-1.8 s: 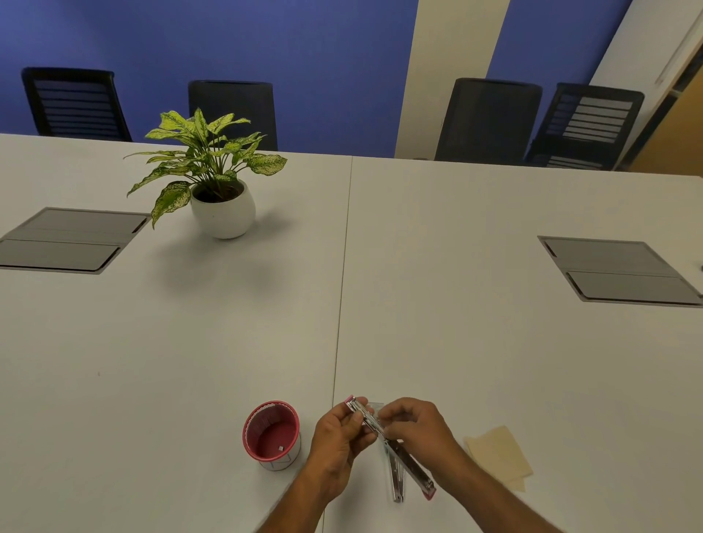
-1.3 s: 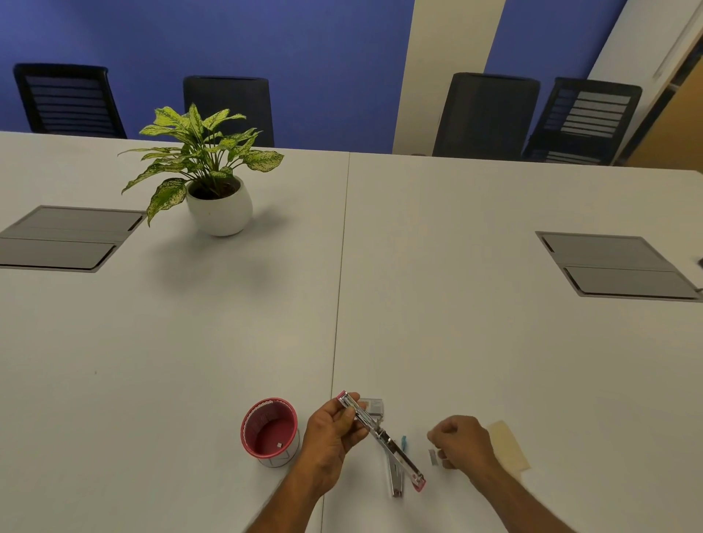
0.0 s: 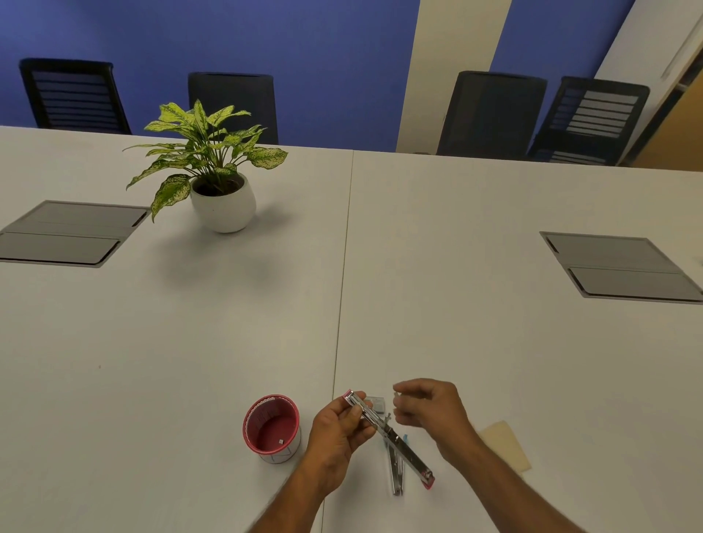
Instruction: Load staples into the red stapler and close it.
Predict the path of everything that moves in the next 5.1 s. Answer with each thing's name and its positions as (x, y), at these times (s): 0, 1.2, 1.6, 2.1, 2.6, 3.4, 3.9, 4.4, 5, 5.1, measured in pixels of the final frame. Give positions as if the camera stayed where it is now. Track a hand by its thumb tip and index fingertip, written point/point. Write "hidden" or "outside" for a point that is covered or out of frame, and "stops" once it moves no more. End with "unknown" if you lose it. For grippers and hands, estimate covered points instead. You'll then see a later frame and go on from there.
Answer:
red stapler: (388, 434) (369, 406) (371, 410) (395, 441) (396, 440) (386, 424) (389, 425) (381, 438) stops
left hand: (359, 411)/(365, 399) (364, 408)/(370, 395) (363, 409)/(368, 395) (366, 423)/(371, 407) (364, 413)/(365, 393) (358, 408)/(356, 385) (375, 416)/(376, 392) (352, 383)/(389, 397) (347, 374)/(386, 401) (347, 373)/(386, 400)
right hand: (396, 402)/(395, 390) (378, 408)/(380, 391) (370, 423)/(377, 397) (386, 433)/(386, 429) (383, 422)/(384, 423) (401, 468)/(398, 433) (383, 424)/(398, 409) (374, 430)/(371, 430) (375, 422)/(361, 422) (374, 421)/(360, 419)

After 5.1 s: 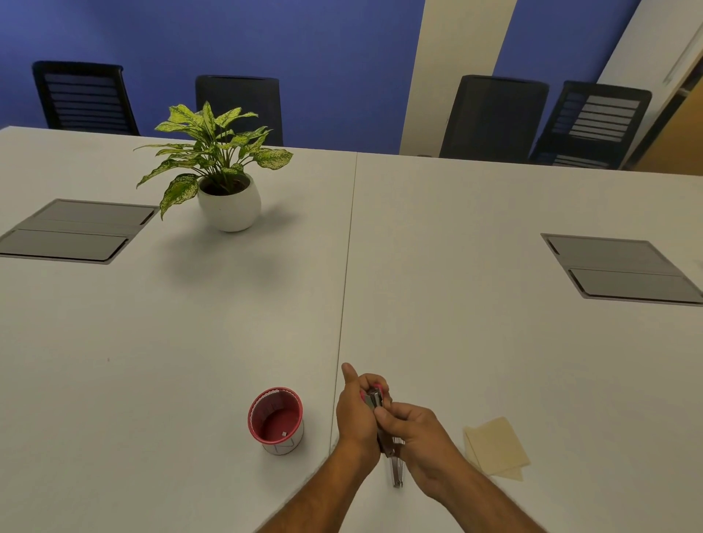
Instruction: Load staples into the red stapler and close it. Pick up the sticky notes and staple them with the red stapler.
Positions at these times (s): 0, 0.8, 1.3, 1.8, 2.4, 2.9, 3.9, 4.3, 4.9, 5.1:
red stapler: (380, 423) (376, 423) (375, 416) (381, 413) (380, 422) (382, 421) (383, 400) (383, 401) (380, 397) (379, 397)
yellow sticky note: (499, 445) (499, 445) (499, 445) (499, 445) (500, 445) (497, 444) (427, 387) (410, 385) stops
yellow sticky note: (493, 455) (493, 455) (493, 455) (493, 455) (483, 453) (476, 455) (491, 447) (502, 441) stops
left hand: (349, 365)/(387, 392) (346, 366)/(383, 396) (347, 360)/(391, 380) (385, 381)/(391, 386) (383, 392)/(390, 401) (387, 387)/(393, 398) (411, 399)/(400, 393) stops
right hand: (375, 411)/(362, 410) (372, 412)/(359, 416) (375, 403)/(361, 403) (405, 413)/(408, 412) (490, 461)/(527, 457) (500, 456)/(513, 450) (441, 401)/(450, 390) (423, 396)/(417, 389) stops

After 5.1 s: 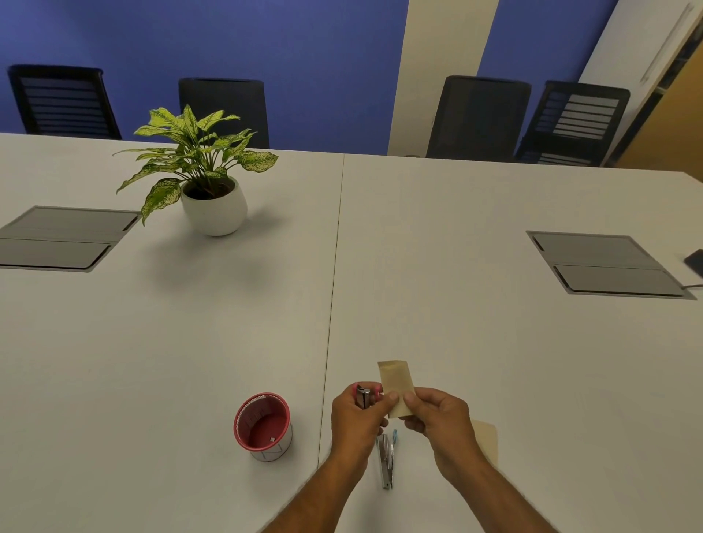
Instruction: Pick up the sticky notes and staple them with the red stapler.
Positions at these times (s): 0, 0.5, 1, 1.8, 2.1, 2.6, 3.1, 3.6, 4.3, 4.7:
red stapler: (366, 399) (368, 399) (371, 403) (367, 404) (370, 407) (389, 381) (429, 401) (431, 398) (413, 430) (412, 430)
yellow sticky note: (397, 388) (399, 396) (403, 402) (390, 403) (382, 387) (369, 398) (383, 398) (390, 385) stops
left hand: (394, 396)/(382, 391) (396, 404)/(386, 396) (400, 410)/(387, 404) (386, 408)/(379, 410) (377, 402)/(379, 409) (369, 398)/(370, 392) (371, 394)/(364, 364) (384, 399)/(361, 376) (377, 393)/(373, 376) (378, 394)/(375, 379)
right hand: (405, 397)/(401, 393) (403, 389)/(397, 389) (405, 383)/(400, 387) (385, 387)/(400, 394) (361, 391)/(380, 411) (404, 366)/(402, 363) (393, 400)/(401, 406) (400, 391)/(405, 401) (404, 394)/(390, 406) (400, 397)/(388, 407)

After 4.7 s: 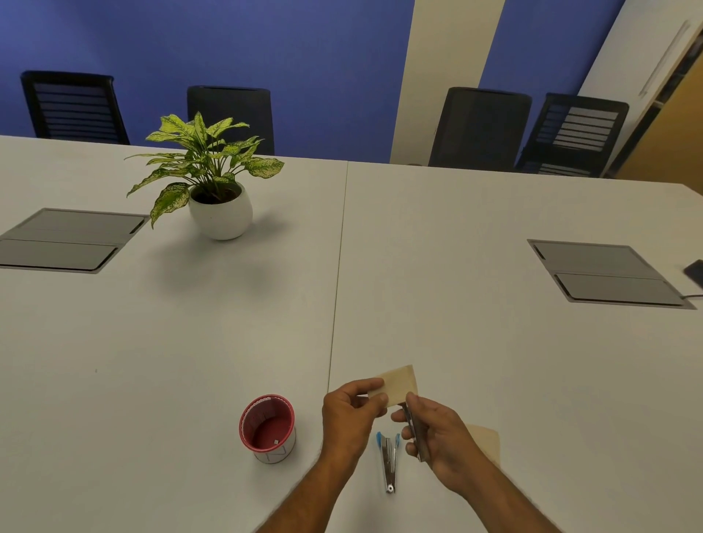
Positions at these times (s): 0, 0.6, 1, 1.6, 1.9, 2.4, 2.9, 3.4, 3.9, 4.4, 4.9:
red stapler: (416, 432) (417, 427) (419, 427) (423, 427) (420, 425) (436, 410) (434, 392) (439, 377) (446, 357) (450, 354) (437, 369)
yellow sticky note: (394, 386) (404, 395) (405, 395) (409, 396) (406, 393) (401, 385) (401, 375) (406, 347) (408, 340) (406, 345) (384, 355)
left hand: (383, 397)/(380, 381) (395, 406)/(393, 392) (396, 406)/(394, 393) (400, 408)/(398, 394) (398, 405)/(396, 391) (392, 397)/(388, 384) (392, 372)/(395, 369) (387, 356)/(402, 362) (382, 345)/(398, 354) (382, 348)/(397, 355) (384, 361)/(369, 338)
right hand: (405, 399)/(392, 410) (404, 392)/(392, 398) (401, 390)/(396, 399) (404, 389)/(403, 400) (406, 386)/(398, 396) (406, 396)/(412, 401) (411, 385)/(414, 390) (416, 381)/(412, 362) (403, 349)/(432, 318) (413, 340)/(433, 325) (404, 353)/(408, 350)

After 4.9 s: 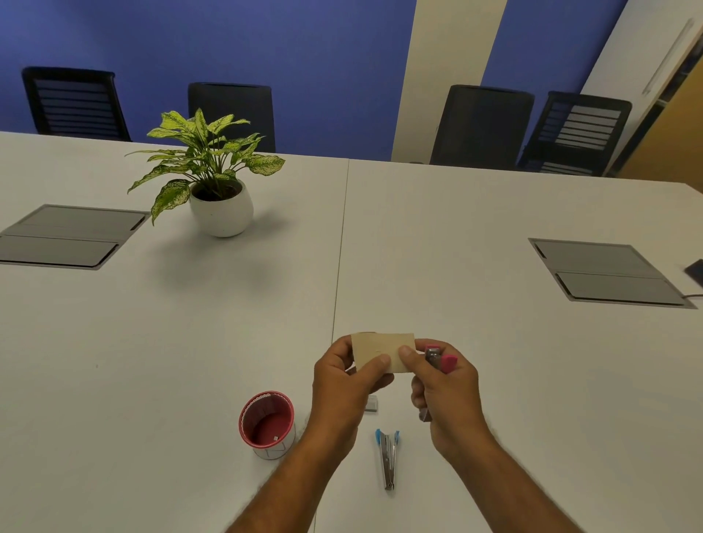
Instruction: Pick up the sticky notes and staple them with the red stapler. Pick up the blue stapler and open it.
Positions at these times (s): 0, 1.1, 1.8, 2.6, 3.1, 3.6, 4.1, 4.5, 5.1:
red stapler: (436, 366) (345, 435) (336, 440) (351, 456) stops
blue stapler: (388, 459) (388, 459) (388, 459) (388, 459) (384, 448) (383, 422) (380, 420) (383, 416) (392, 412)
yellow sticky note: (383, 352) (264, 412) (266, 414) (261, 419) stops
left hand: (383, 358)/(368, 335) (267, 383)/(268, 379) (261, 400)/(263, 395) (272, 396)/(267, 394) (359, 409)/(354, 404) (384, 429)/(372, 418) (378, 420)/(384, 407) (381, 419)/(388, 401) (386, 387)/(407, 406)
right hand: (403, 350)/(407, 348) (350, 439)/(362, 425) (345, 445)/(361, 419) (379, 436)/(401, 425) (374, 462)/(396, 457) (378, 439)/(393, 446) (382, 427)/(390, 403) (386, 424)/(391, 418) (385, 427)/(383, 421)

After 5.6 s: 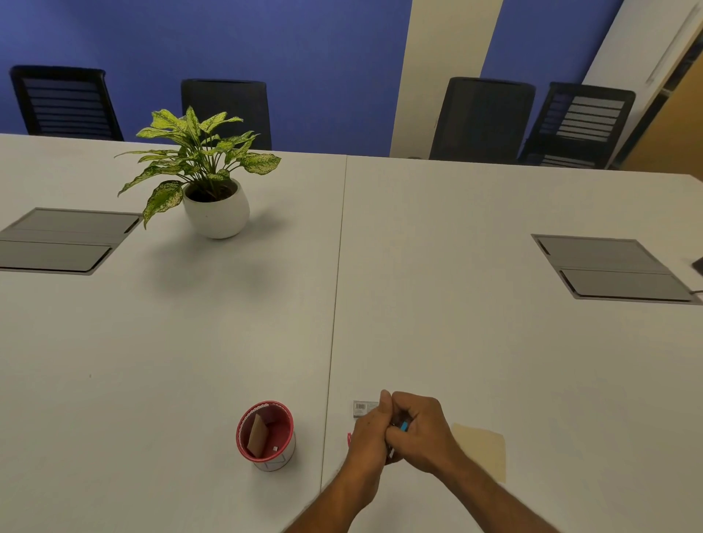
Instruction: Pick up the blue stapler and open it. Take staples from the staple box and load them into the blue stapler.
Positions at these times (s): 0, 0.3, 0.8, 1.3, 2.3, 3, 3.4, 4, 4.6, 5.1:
blue stapler: (398, 435) (391, 437) (379, 425) (385, 406) (414, 440) (402, 439) (395, 434) (407, 452) (403, 448) (406, 445)
left hand: (384, 394)/(410, 410) (379, 384)/(409, 407) (336, 374)/(369, 374) (321, 375)/(357, 368) (381, 388)/(392, 383) (378, 395)/(389, 385) (378, 400)/(390, 391) (370, 396)/(382, 388) (367, 392)/(376, 382) (373, 389)/(377, 378)
right hand: (386, 427)/(390, 427) (390, 420)/(395, 426) (406, 417)/(411, 412) (402, 413)/(406, 406) (401, 396)/(405, 378) (388, 410)/(375, 393) (385, 414)/(392, 418) (404, 422)/(401, 410) (398, 431)/(389, 429) (394, 434)/(394, 423)

